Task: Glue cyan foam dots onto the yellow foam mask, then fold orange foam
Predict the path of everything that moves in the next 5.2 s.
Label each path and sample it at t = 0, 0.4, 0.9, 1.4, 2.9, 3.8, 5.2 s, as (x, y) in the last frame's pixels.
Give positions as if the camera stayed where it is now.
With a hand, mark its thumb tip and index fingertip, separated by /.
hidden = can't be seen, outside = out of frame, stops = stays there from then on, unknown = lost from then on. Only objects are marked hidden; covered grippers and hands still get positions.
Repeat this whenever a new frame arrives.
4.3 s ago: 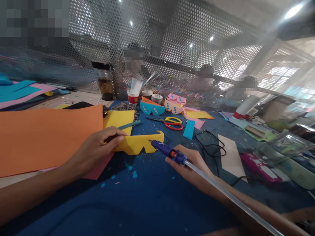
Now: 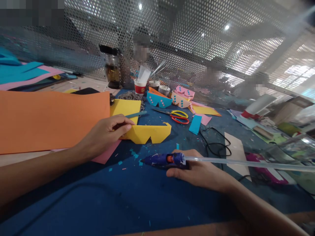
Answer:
blue hot glue gun: (165, 161) (172, 154) (178, 144) (174, 145) (172, 147) (175, 145) (175, 144)
cyan foam dot: (141, 161) (145, 150) (156, 130) (154, 130) (154, 131) (156, 129) (157, 128)
right hand: (166, 172)/(174, 170) (169, 166)/(174, 164) (174, 152)/(179, 150) (172, 154)/(175, 147) (173, 156)/(173, 147) (171, 154)/(175, 148) (171, 152)/(178, 154)

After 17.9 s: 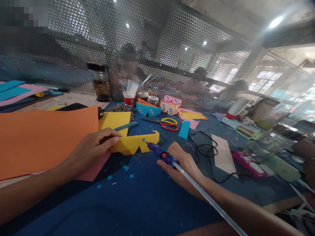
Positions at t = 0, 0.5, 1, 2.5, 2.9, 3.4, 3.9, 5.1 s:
blue hot glue gun: (161, 153) (162, 153) (162, 153) (161, 153) (165, 152) (170, 149) (160, 168) (157, 174)
right hand: (160, 160)/(166, 162) (160, 160)/(167, 162) (160, 159)/(168, 163) (160, 160)/(168, 162) (161, 160)/(167, 161) (161, 162)/(164, 161) (157, 183)/(165, 177) (156, 187)/(164, 181)

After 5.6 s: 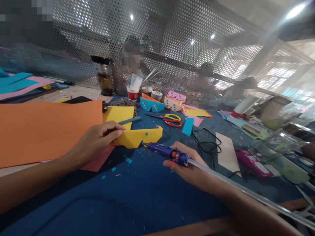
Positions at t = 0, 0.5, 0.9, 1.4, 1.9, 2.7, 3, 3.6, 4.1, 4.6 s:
cyan foam dot: (143, 144) (149, 137) stops
right hand: (163, 163)/(172, 160) (166, 159)/(170, 152) stops

